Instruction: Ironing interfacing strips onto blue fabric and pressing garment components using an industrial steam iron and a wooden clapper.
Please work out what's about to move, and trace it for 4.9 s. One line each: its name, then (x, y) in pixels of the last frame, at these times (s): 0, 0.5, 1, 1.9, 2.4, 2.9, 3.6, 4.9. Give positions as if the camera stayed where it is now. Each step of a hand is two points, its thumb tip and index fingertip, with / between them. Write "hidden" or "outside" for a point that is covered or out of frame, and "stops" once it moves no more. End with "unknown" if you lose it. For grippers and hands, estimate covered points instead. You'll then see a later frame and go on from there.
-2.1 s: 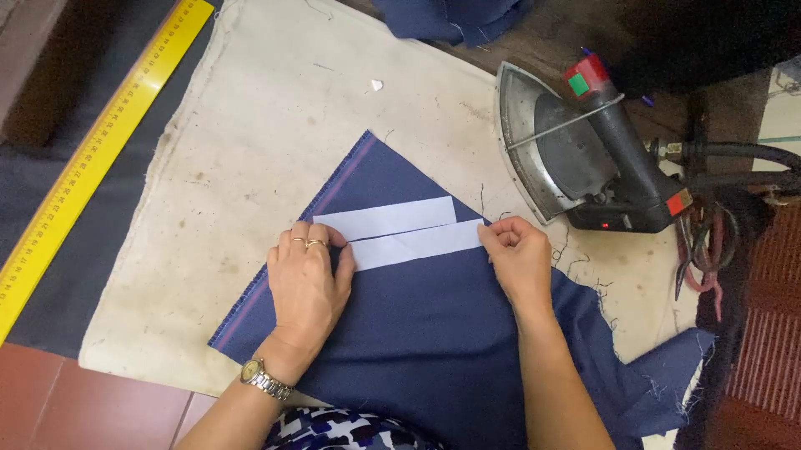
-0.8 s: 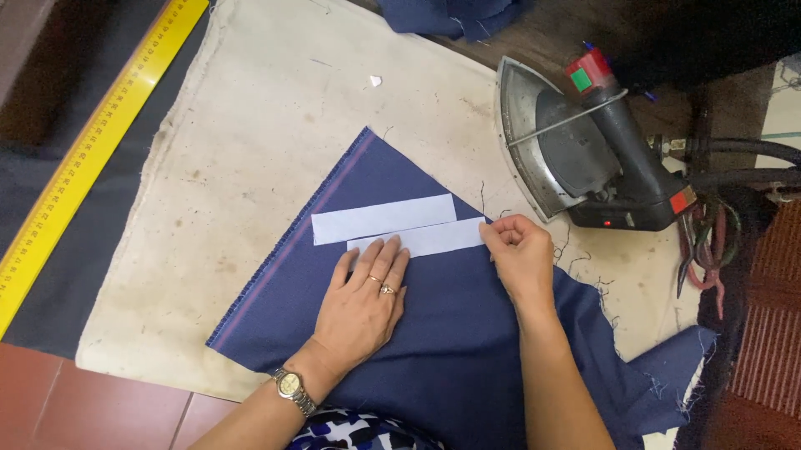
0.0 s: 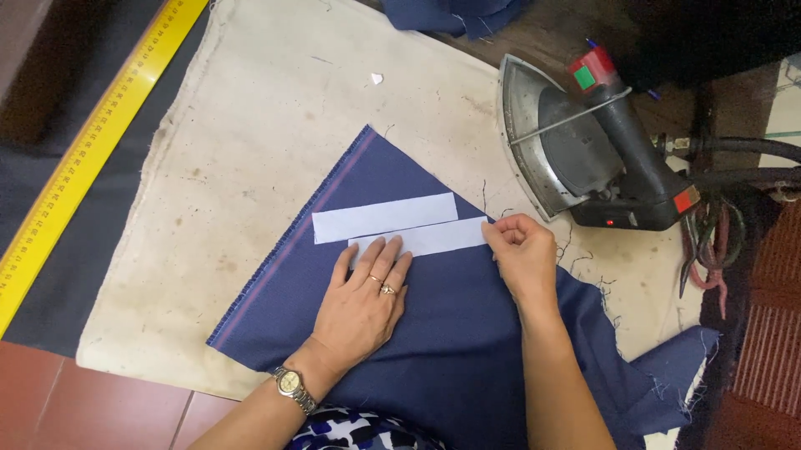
steam iron with black and red handle: (593, 151) (593, 151) (593, 151) (593, 151) (593, 151) (593, 151) (586, 149) (503, 219)
white interfacing strip: (418, 240) (418, 240) (418, 240) (418, 241) (418, 239) (419, 239) (354, 261) (354, 261)
left hand: (403, 288)/(410, 253) (403, 288)/(409, 253) (398, 286)/(397, 249) (391, 287)/(392, 252) (410, 284)/(414, 248) (410, 285)/(415, 249) (413, 282)/(414, 247) (374, 282)/(368, 252)
right hand: (487, 228)/(492, 233) (487, 229)/(495, 230) (486, 229)/(494, 231) (487, 227)/(495, 229) (486, 227)/(495, 229) (489, 227)/(495, 228) (584, 94)/(595, 128) (486, 247)/(535, 224)

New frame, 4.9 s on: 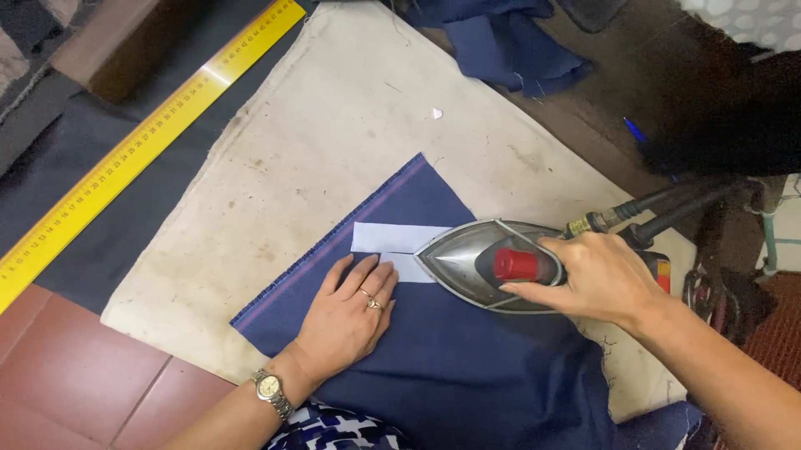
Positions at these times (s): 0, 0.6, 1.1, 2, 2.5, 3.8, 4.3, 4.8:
steam iron with black and red handle: (526, 266) (467, 260) (407, 261) (468, 264) (469, 267) hidden hidden hidden
left hand: (397, 300)/(397, 271) (266, 279)/(268, 269) (239, 261)/(238, 274) (239, 267)/(234, 275) (238, 267)/(235, 275) (427, 120)/(425, 110) outside outside
right hand: (508, 289)/(556, 277) (440, 283)/(495, 265) (368, 274)/(417, 257) (486, 278)/(485, 255) (489, 287)/(482, 263) (496, 222)/(504, 235) unknown

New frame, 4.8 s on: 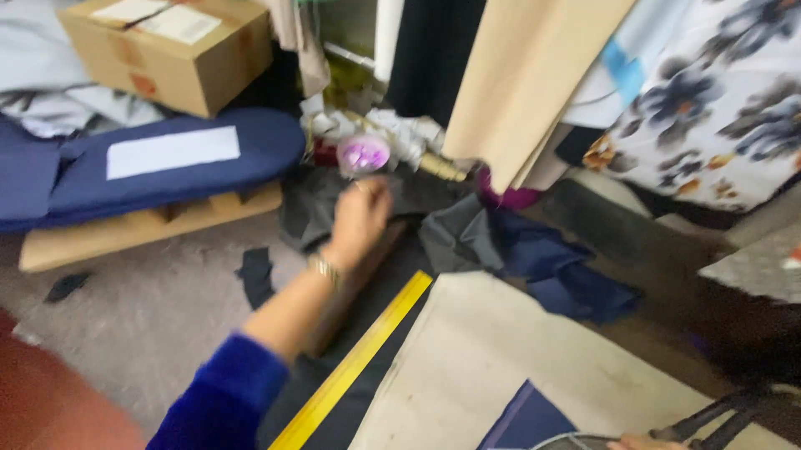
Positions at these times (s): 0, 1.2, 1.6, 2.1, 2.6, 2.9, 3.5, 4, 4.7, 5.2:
dark wooden clapper: (355, 288) (357, 285) (312, 339) hidden hidden hidden hidden hidden hidden hidden
left hand: (385, 199)/(382, 191) (361, 309)/(349, 278) (311, 370)/(297, 332) unknown

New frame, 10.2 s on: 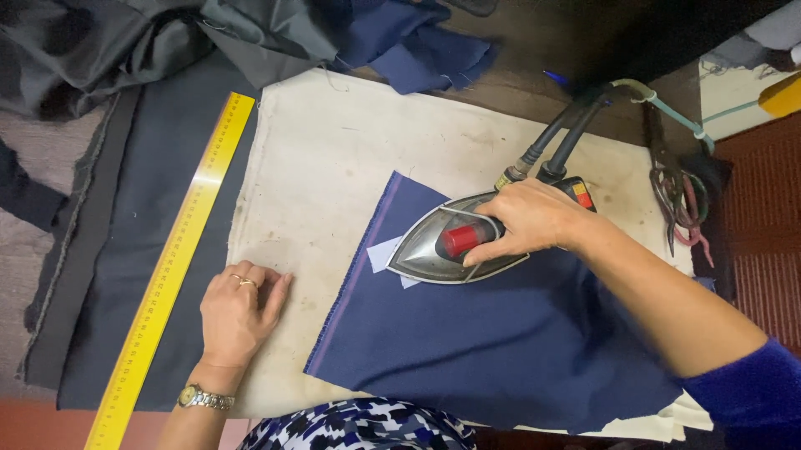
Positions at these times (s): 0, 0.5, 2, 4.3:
steam iron with black and red handle: (471, 238) (471, 238) (472, 236) (429, 243)
left hand: (288, 277)/(273, 287) (288, 278)/(273, 288) (288, 276)/(272, 286) (204, 172)/(188, 120)
right hand: (465, 263)/(497, 240) (466, 263)/(497, 239) (469, 266)/(500, 237) (394, 282)/(449, 246)

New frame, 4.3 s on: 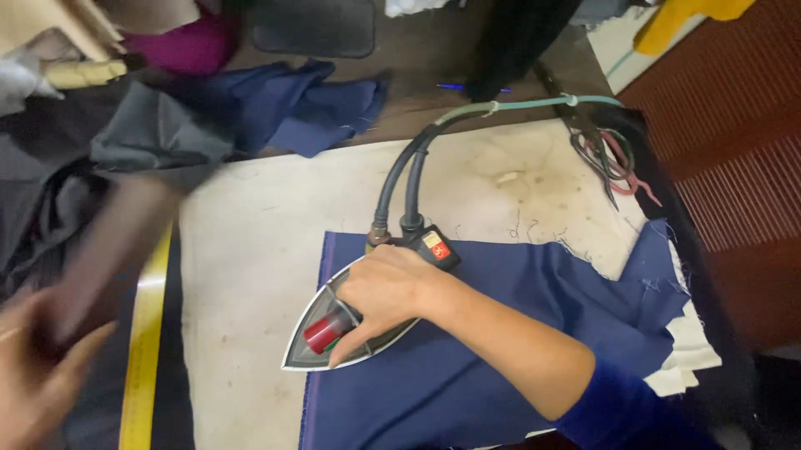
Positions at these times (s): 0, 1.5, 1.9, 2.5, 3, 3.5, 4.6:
dark wooden clapper: (98, 281) (408, 189) (392, 194) (395, 193) (317, 195) (209, 375) (198, 388)
left hand: (135, 314)/(104, 272) (379, 201)/(396, 164) (231, 368)/(220, 383) (353, 205)/(371, 175) (326, 220)/(316, 186) (247, 394)/(197, 381) (225, 377)/(197, 370)
right hand: (333, 365)/(383, 303) (334, 359)/(375, 306) (364, 341)/(355, 305) (358, 330)/(357, 305) (359, 331)/(362, 304) (355, 331)/(357, 311) (353, 330)/(368, 308)

